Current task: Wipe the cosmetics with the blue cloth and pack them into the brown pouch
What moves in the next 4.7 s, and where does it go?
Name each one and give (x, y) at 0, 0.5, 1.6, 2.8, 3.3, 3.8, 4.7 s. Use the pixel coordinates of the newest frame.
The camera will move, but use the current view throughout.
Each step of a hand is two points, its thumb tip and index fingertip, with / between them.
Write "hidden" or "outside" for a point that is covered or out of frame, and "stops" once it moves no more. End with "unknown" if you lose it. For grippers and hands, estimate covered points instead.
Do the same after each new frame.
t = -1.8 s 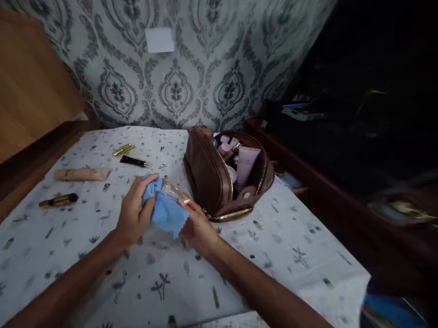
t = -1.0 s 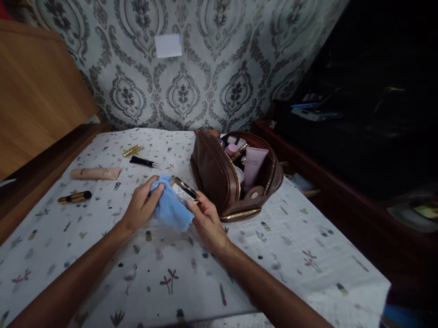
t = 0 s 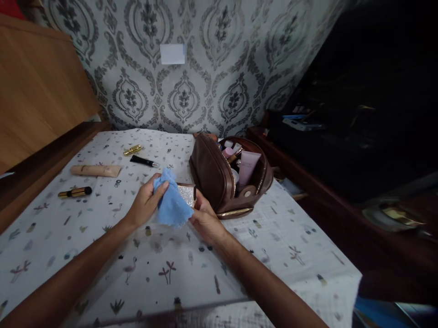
blue cloth: (171, 201) (175, 210) (172, 209) (247, 228) (245, 232) (245, 229) (242, 224)
glittery gold compact case: (186, 195) (189, 190) (191, 193) (251, 156) (248, 171) (246, 185) (243, 190)
left hand: (168, 181)/(164, 190) (176, 200)/(176, 202) (177, 205)/(169, 206) (239, 215)/(239, 218) (235, 220)/(236, 221) (233, 217)/(236, 220) (235, 215)/(237, 219)
right hand: (178, 206)/(182, 189) (193, 190)/(191, 185) (183, 208)/(177, 194) (269, 161)/(258, 162) unknown

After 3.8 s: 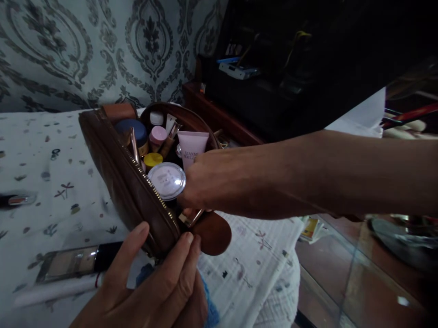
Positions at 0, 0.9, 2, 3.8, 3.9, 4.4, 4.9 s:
blue cloth: (209, 305) (203, 316) (202, 298) outside outside (51, 326) outside
slim white cosmetic tube: (58, 292) (58, 292) (58, 292) (58, 292) (58, 292) (72, 301) (87, 312)
left hand: (184, 292)/(192, 274) (185, 309)/(193, 282) (185, 288)/(187, 272) outside outside outside/(43, 309) outside
right hand: (184, 197)/(205, 209) (197, 197)/(201, 207) (199, 219)/(223, 226) unknown

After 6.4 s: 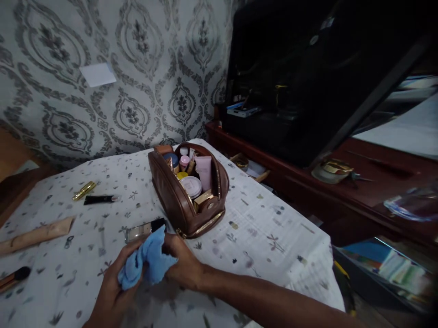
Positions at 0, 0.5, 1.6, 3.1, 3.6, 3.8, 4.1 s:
blue cloth: (147, 260) (151, 251) (143, 260) (203, 255) (199, 264) (198, 267) (195, 257)
left hand: (145, 260)/(146, 244) (138, 261)/(146, 241) (137, 266)/(141, 244) (183, 269)/(206, 217) unknown

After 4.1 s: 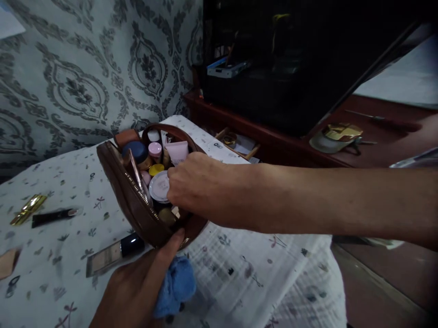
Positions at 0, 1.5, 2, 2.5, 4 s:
blue cloth: (176, 285) (150, 267) (150, 262) (116, 306) (81, 283)
foundation bottle with black cap: (115, 254) (115, 254) (115, 254) (115, 254) (127, 258)
left hand: (170, 255)/(181, 224) (132, 267)/(150, 225) (144, 264)/(154, 220) (93, 309)/(117, 292) (85, 280)/(94, 273)
right hand: (191, 196)/(190, 207) (174, 198)/(190, 210) unknown

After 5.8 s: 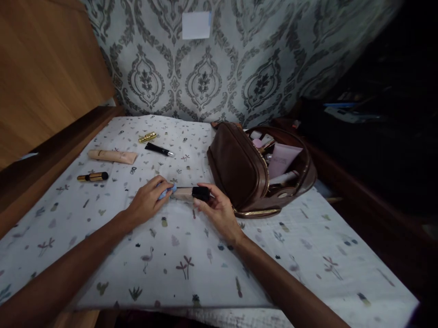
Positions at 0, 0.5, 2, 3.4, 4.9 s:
blue cloth: (166, 192) (174, 191) (160, 203) (169, 214) (173, 215)
foundation bottle with black cap: (190, 193) (188, 198) (181, 197) (189, 200) (195, 211)
left hand: (170, 191)/(174, 188) (182, 188)/(188, 185) (170, 209)/(163, 209) (184, 192)/(178, 195) (191, 203)/(190, 187)
right hand: (194, 199)/(195, 187) (192, 203)/(197, 178) (186, 205)/(187, 195) (186, 204)/(178, 192) (194, 192)/(177, 191)

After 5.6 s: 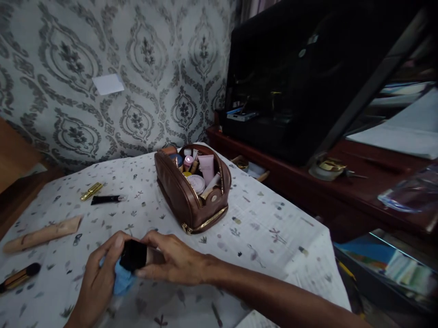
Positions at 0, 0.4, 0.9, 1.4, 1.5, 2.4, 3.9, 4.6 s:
blue cloth: (121, 277) (169, 218) (177, 209) (182, 204) (181, 204) (180, 212) (176, 215) (177, 215)
foundation bottle with black cap: (142, 256) (202, 221) (230, 159) (198, 186) (198, 186) (198, 180) (196, 185) (197, 192)
left hand: (126, 233)/(135, 243) (172, 198)/(182, 184) (175, 201)/(189, 188) (173, 202)/(192, 182) (174, 202)/(192, 183) (178, 203)/(193, 183) stops
right hand: (129, 288)/(140, 255) (203, 232)/(197, 219) (225, 165)/(226, 156) (200, 195)/(202, 189) (200, 196)/(203, 190) (196, 184)/(191, 172) (197, 192)/(186, 180) (193, 188)/(184, 184)

